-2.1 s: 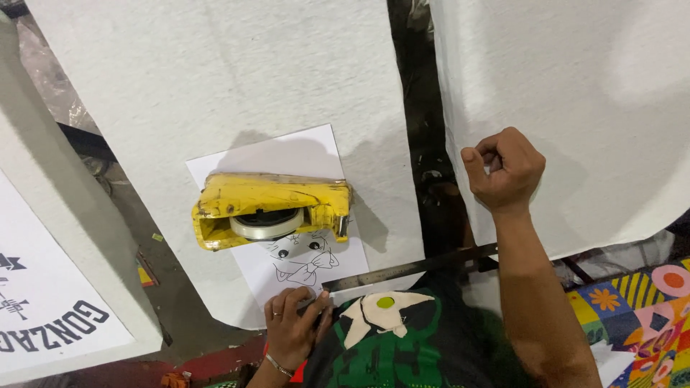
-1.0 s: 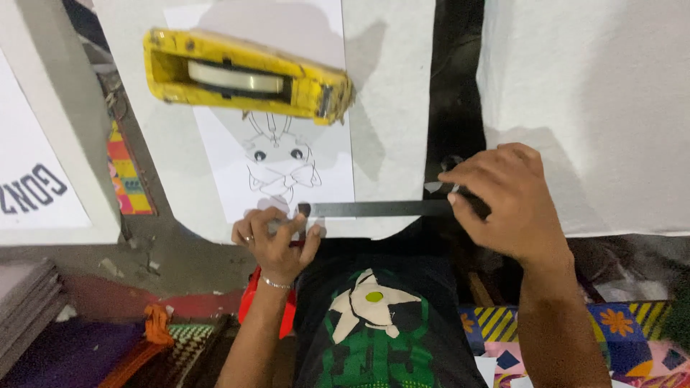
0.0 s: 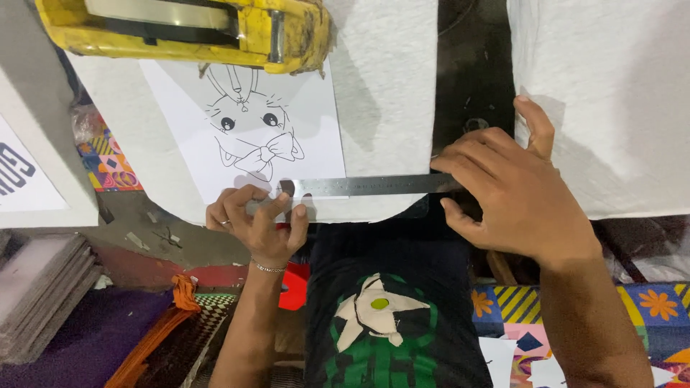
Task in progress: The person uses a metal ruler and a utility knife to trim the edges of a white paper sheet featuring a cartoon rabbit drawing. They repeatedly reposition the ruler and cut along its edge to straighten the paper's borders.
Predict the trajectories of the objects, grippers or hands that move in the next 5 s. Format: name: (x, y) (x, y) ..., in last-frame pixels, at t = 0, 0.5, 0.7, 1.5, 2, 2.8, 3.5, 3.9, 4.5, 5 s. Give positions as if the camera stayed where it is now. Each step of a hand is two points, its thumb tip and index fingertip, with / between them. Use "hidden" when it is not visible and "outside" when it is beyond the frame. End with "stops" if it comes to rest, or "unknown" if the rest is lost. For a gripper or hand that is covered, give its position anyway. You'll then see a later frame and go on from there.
metal ruler: (397, 184) (398, 187) (396, 195) (96, 301) (68, 230) (114, 211) (122, 207) (120, 206) stops
left hand: (298, 202)/(287, 200) (297, 202)/(285, 203) (296, 202)/(286, 205) (138, 382)/(167, 322) (113, 229)/(103, 203) (145, 208)/(142, 189) (146, 206)/(138, 193) (145, 205)/(137, 193) (141, 204)/(144, 194) (141, 204)/(145, 196)
right hand: (441, 195)/(438, 168) (442, 195)/(439, 170) (443, 194)/(439, 170) (268, 272)/(275, 262) (156, 272)/(163, 268) (231, 227)/(229, 215) (235, 224)/(235, 209) (237, 223)/(238, 209) stops

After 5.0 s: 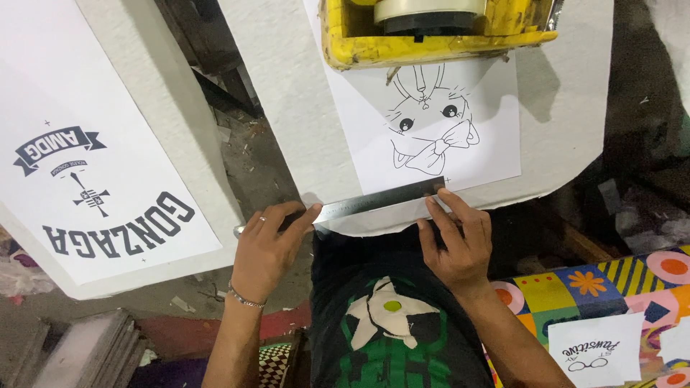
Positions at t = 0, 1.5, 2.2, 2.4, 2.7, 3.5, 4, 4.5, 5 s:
metal ruler: (341, 208) (331, 211) (213, 191) (173, 187) (180, 189) (181, 202) stops
left hand: (309, 223)/(317, 212) (301, 225)/(295, 207) (206, 256)/(183, 244) (185, 249)/(158, 241) (211, 237)/(172, 228) (409, 211)/(335, 165) (437, 185)/(372, 143) (465, 182)/(393, 138) (471, 178)/(400, 129)
right hand: (419, 216)/(426, 198) (411, 220)/(424, 200) (589, 205)/(602, 178) (599, 185)/(645, 133) (516, 199)/(575, 110) (513, 198)/(572, 97) (515, 141)/(608, 11) (500, 76)/outside (465, 92)/outside

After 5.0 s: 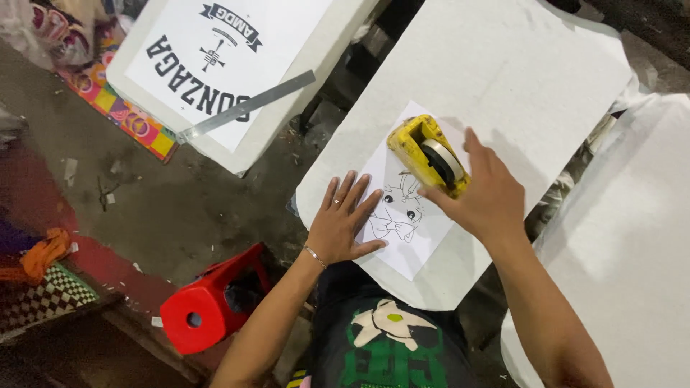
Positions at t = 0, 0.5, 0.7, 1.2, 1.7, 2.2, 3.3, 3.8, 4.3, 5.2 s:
yellow tape dispenser: (429, 157) (505, 192) (629, 254) (644, 290) (619, 278) (619, 278) (619, 278) (619, 278) (619, 278) (645, 295)
right hand: (421, 193)/(467, 135) (499, 201)/(544, 169) (612, 252)/(679, 242) (626, 280)/outside (427, 215)/(448, 178) (427, 216)/(448, 178) (424, 215)/(447, 176) (424, 214)/(446, 176) (426, 214)/(447, 175) (624, 294)/outside

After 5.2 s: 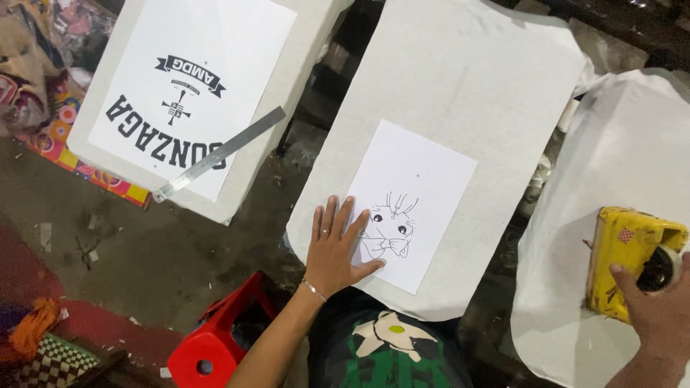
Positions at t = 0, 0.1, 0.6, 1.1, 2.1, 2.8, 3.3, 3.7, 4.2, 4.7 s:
metal ruler: (221, 153) (221, 153) (221, 153) (221, 153) (226, 150) (241, 177) (269, 202) (275, 202) (285, 201) (288, 218)
yellow tape dispenser: (636, 264) (637, 265) (611, 239) (411, 157) (419, 168) stops
left hand: (385, 261)/(368, 210) (385, 261)/(367, 209) (385, 261)/(364, 208) (384, 265)/(365, 208) (229, 158)/(215, 149) (224, 207)/(225, 178) (266, 207)/(276, 195) (273, 205)/(282, 194) (283, 205)/(290, 193) (283, 224)/(293, 212)
right hand: (616, 267)/(686, 252) (620, 267)/(682, 251) (599, 249)/(656, 215) (419, 184)/(435, 131) (429, 254)/(448, 242) (422, 323)/(435, 309) (437, 291)/(457, 285) (427, 282)/(455, 277) (435, 283)/(454, 273) (437, 284)/(456, 273)

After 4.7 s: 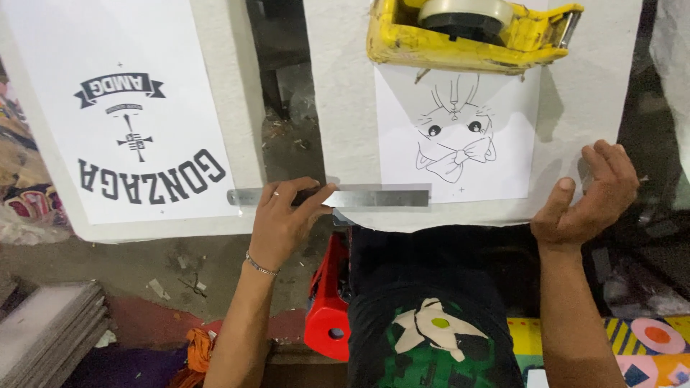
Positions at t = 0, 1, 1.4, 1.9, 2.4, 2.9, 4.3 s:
metal ruler: (329, 197) (349, 201) (356, 199) stops
left hand: (328, 203)/(331, 188) (315, 210)/(320, 197) (324, 210)/(327, 192) (327, 207)/(329, 190) (328, 206)/(326, 193) (327, 208)/(321, 191) (336, 207)/(331, 190)
right hand: (567, 182)/(587, 151) (430, 225)/(436, 216) (432, 218)/(439, 202) (433, 219)/(440, 203) (429, 221)/(438, 204) (429, 222)/(441, 207) (432, 222)/(446, 206)

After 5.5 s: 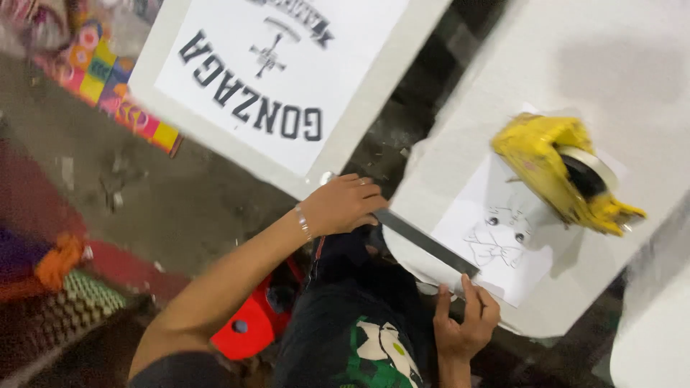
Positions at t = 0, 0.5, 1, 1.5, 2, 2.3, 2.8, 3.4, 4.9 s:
metal ruler: (401, 226) (599, 357) (575, 337) (564, 326) (553, 321) (569, 327) (577, 329) (574, 328) (561, 322)
left hand: (376, 224)/(382, 207) (552, 385)/(531, 370) (495, 305)/(495, 301) (488, 281)/(493, 277) (485, 281)/(489, 275) (487, 279)/(487, 275) (493, 278)/(492, 276) (494, 284)/(492, 278) (493, 281)/(487, 280)
right hand: (445, 289)/(465, 284) (549, 371)/(532, 362) (598, 349)/(589, 337) (565, 338)/(580, 324) (578, 336)/(585, 334) (576, 333)/(584, 331) (582, 339)/(599, 333) (582, 337)/(593, 336) (571, 343)/(590, 323)

